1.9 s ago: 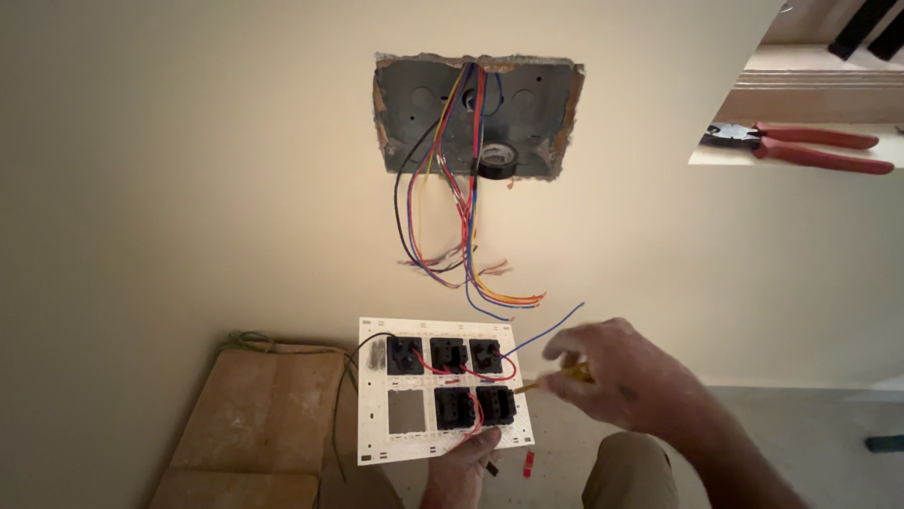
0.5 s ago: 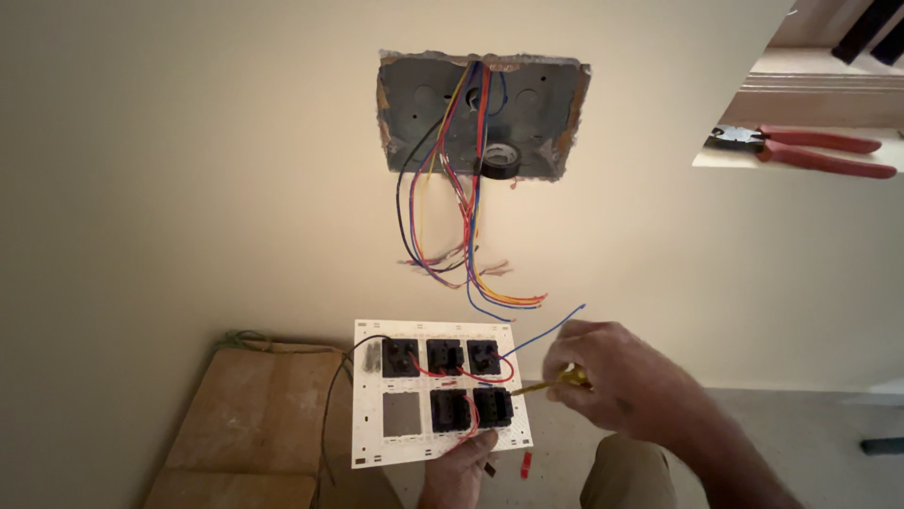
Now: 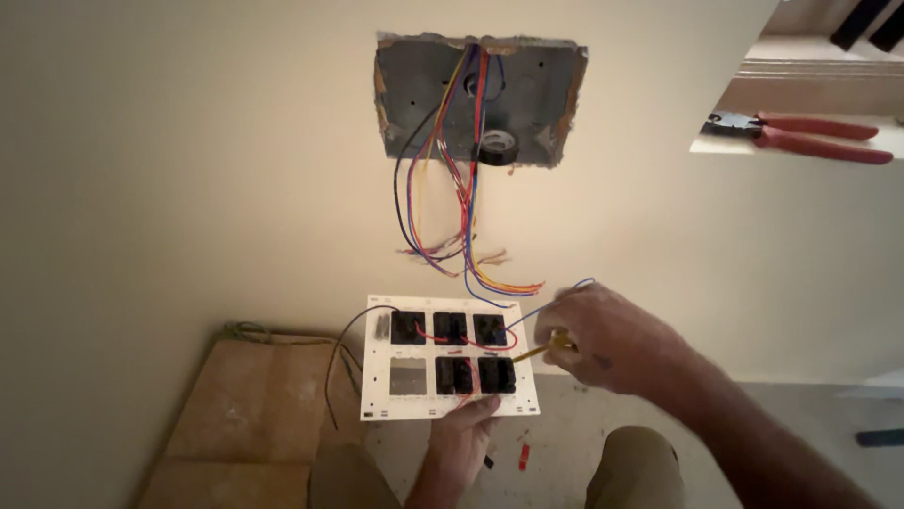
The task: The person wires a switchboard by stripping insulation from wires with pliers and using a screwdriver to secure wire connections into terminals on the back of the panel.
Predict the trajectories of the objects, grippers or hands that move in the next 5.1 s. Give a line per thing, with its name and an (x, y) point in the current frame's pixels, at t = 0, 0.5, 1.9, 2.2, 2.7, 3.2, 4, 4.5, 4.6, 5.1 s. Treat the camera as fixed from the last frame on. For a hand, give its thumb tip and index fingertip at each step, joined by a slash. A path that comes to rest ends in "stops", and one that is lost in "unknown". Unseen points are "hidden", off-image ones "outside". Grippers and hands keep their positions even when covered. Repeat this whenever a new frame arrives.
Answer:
white switchboard panel with black modules: (446, 355) (461, 351) (449, 350) (457, 344) (443, 315) (444, 341) (455, 343) (451, 340) stops
yellow screwdriver: (551, 345) (549, 349) (525, 352) (516, 352) (505, 325) (518, 340) (528, 343) (531, 339) (551, 340) (540, 281)
left hand: (493, 397)/(476, 360) (503, 395)/(491, 357) (494, 394)/(487, 358) (498, 388)/(493, 356) (482, 356)/(481, 331) (489, 383)/(480, 348) (495, 388)/(497, 357) (491, 386)/(495, 353) stops
right hand: (540, 350)/(540, 341) (548, 354)/(554, 348) (524, 352)/(536, 339) (515, 352)/(535, 344) (509, 319)/(534, 317) (517, 330)/(546, 332) (528, 339)/(557, 334) (522, 352)/(535, 331) (547, 352)/(561, 339) (513, 325)/(539, 325)

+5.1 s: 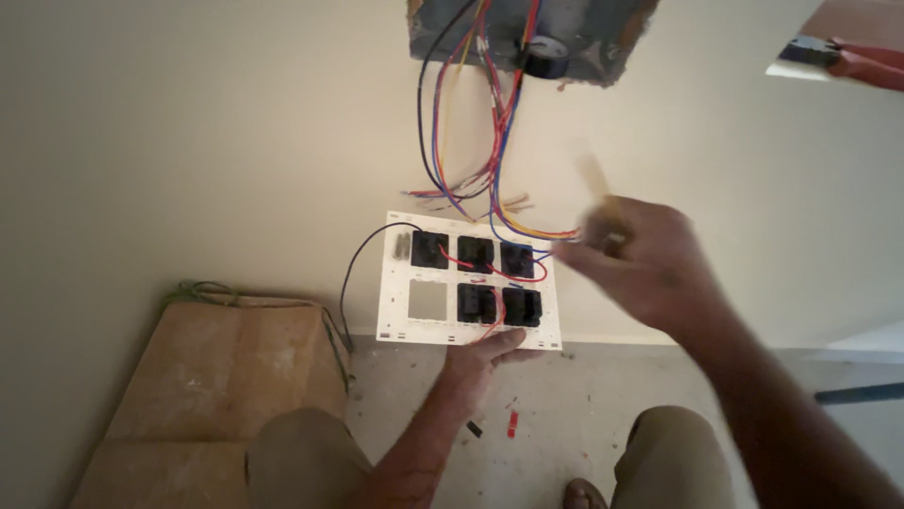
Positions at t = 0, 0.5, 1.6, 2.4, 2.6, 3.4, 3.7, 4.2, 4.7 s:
yellow screwdriver: (603, 202) (524, 232) (569, 206) (560, 215) (569, 212) (573, 223) (573, 221) (559, 235) (543, 244)
blue wire: (496, 177) (499, 182) (509, 158) (506, 168) (509, 164) (513, 161) (516, 162) (520, 166) (539, 161)
left hand: (520, 333)/(517, 294) (513, 329)/(506, 293) (515, 326)/(503, 281) (516, 325)/(506, 282) (518, 325)/(514, 282) (521, 327)/(511, 284) (519, 328)/(505, 283) (517, 329)/(508, 286) (518, 336)/(509, 294)
right hand: (566, 255)/(595, 257) (521, 282)/(527, 268) (529, 246)/(532, 251) (530, 252)/(534, 248) (532, 243)/(537, 245) (533, 241)/(537, 258) (534, 248)/(540, 259) (528, 267)/(533, 278) (535, 273)/(538, 281)

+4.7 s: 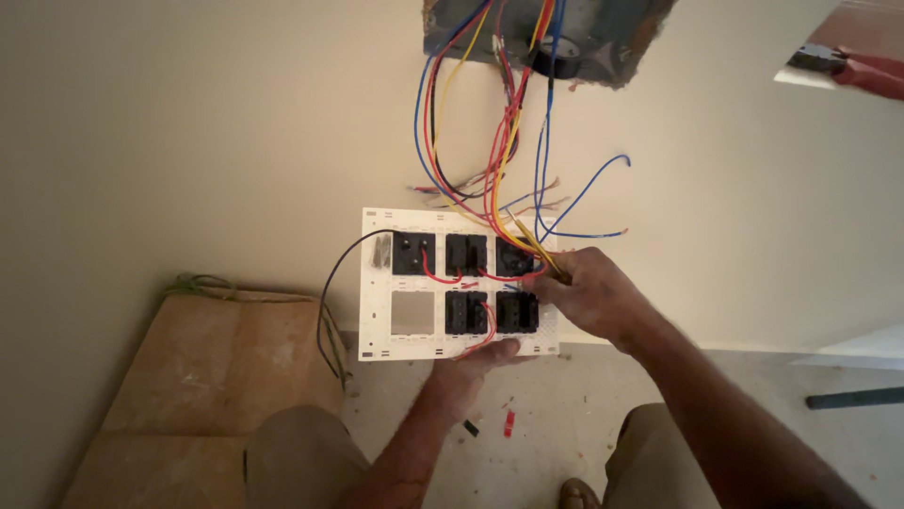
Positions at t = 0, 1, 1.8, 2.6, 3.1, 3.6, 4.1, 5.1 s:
yellow screwdriver: (541, 253) (558, 273) (621, 311) (621, 305) (586, 293) (625, 288) (589, 248) (621, 318)
blue wire: (538, 170) (562, 174) (580, 174) (580, 174) (580, 174) (580, 174) (578, 171) (587, 166)
left hand: (513, 347)/(505, 303) (525, 356)/(506, 305) (521, 358)/(515, 324) (518, 348)/(505, 299) (518, 346)/(511, 303) (522, 343)/(516, 297) (523, 340)/(515, 295) (509, 328)/(504, 292)
right hand: (531, 283)/(535, 291) (539, 292)/(548, 311) (638, 328)/(617, 298) (612, 318)/(621, 309) (587, 294)/(621, 301) (627, 310)/(630, 275) (549, 277)/(549, 287) (627, 330)/(622, 304)

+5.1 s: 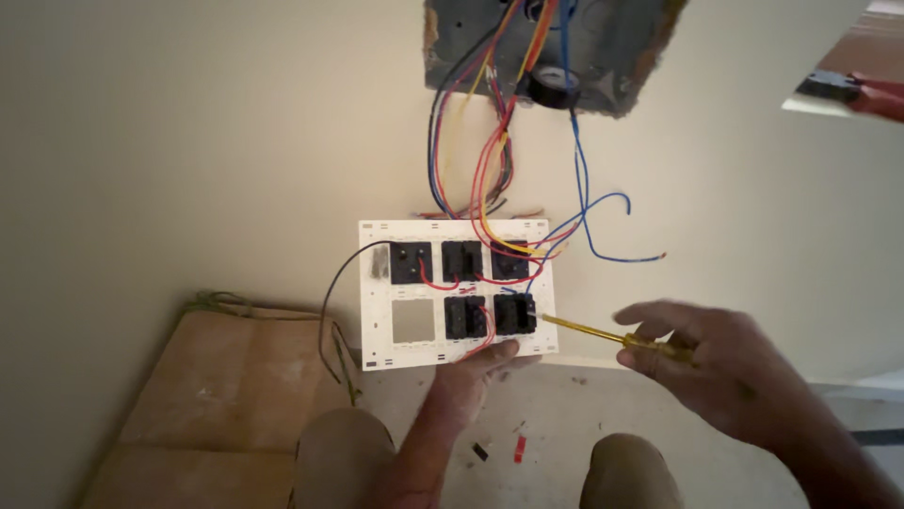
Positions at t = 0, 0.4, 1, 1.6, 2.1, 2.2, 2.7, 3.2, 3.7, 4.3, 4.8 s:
yellow screwdriver: (619, 339) (618, 324) (590, 337) (603, 323) (579, 314) (581, 313) (577, 310) (577, 306) (570, 305) (571, 308) (574, 312)
left hand: (511, 347)/(507, 311) (503, 349)/(493, 305) (510, 358)/(514, 331) (511, 353)/(506, 315) (509, 350)/(508, 320) (508, 350)/(503, 317) (507, 348)/(500, 305) stops
right hand: (623, 352)/(621, 325) (604, 332)/(616, 321) (598, 359)/(579, 345) (606, 341)/(594, 319) (574, 322)/(607, 323) (572, 329)/(591, 307) (566, 318)/(598, 311) (572, 319)/(591, 306) (562, 319)/(587, 305) (563, 319)/(593, 309) (567, 326)/(596, 318)

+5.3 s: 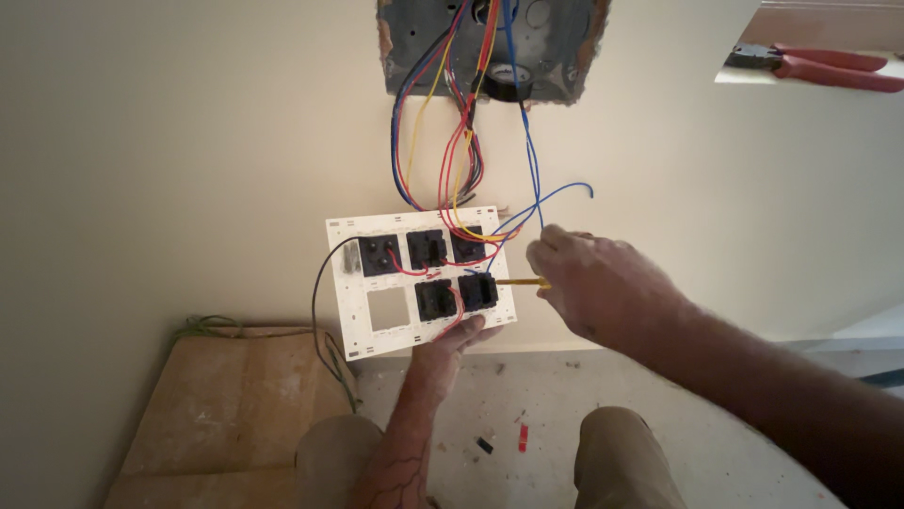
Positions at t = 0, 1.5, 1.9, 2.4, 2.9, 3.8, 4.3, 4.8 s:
white switchboard panel with black modules: (422, 279) (423, 285) (429, 283) (428, 285) (431, 287) (429, 296) stops
yellow screwdriver: (540, 283) (540, 285) (543, 290) (542, 297) (544, 298) (550, 307) stops
left hand: (479, 318)/(472, 285) (479, 323)/(470, 291) (483, 328)/(470, 297) (475, 329)/(469, 306) (475, 327)/(469, 311) (469, 337)/(464, 319) (480, 348)/(467, 324) (480, 341)/(470, 316)
right hand: (531, 297)/(545, 271) (533, 301)/(545, 278) (541, 306)/(560, 297) (558, 310)/(568, 294) (566, 320)/(574, 297) (548, 310)/(577, 328) (551, 317)/(576, 331) (562, 324)/(576, 320)

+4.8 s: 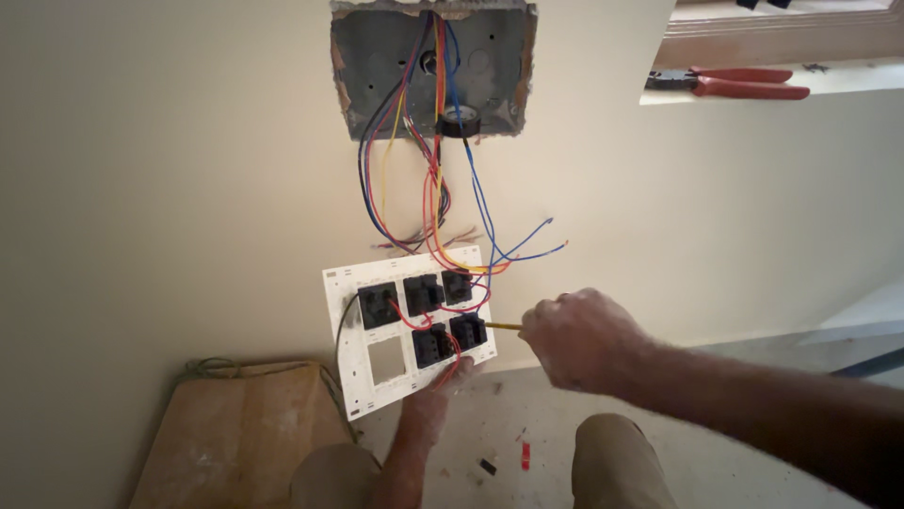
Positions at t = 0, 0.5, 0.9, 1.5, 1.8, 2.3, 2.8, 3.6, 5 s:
white switchboard panel with black modules: (415, 324) (413, 328) (415, 330) (414, 330) (416, 333) (418, 334) (414, 334) (416, 336) (400, 335)
yellow screwdriver: (528, 328) (535, 322) (539, 327) (527, 344) (519, 339) (528, 328) (534, 328) (512, 289) (511, 283)
blue wire: (487, 209) (487, 209) (487, 209) (487, 209) (487, 209) (487, 209) (487, 209) (480, 215) (481, 235)
left hand: (467, 363)/(457, 339) (471, 365)/(456, 329) (474, 368)/(458, 331) (473, 368)/(461, 337) (473, 369)/(459, 336) (476, 371)/(463, 337) (475, 370)/(460, 335) (478, 369)/(458, 329) (476, 333)/(458, 309)
right hand: (539, 341)/(553, 336) (536, 339)/(544, 319) (535, 345)/(544, 322) (524, 356)/(538, 348) (508, 356)/(524, 348) (521, 336)/(528, 326) (530, 339)/(530, 325) (532, 282)/(532, 284) (495, 307)/(511, 300)

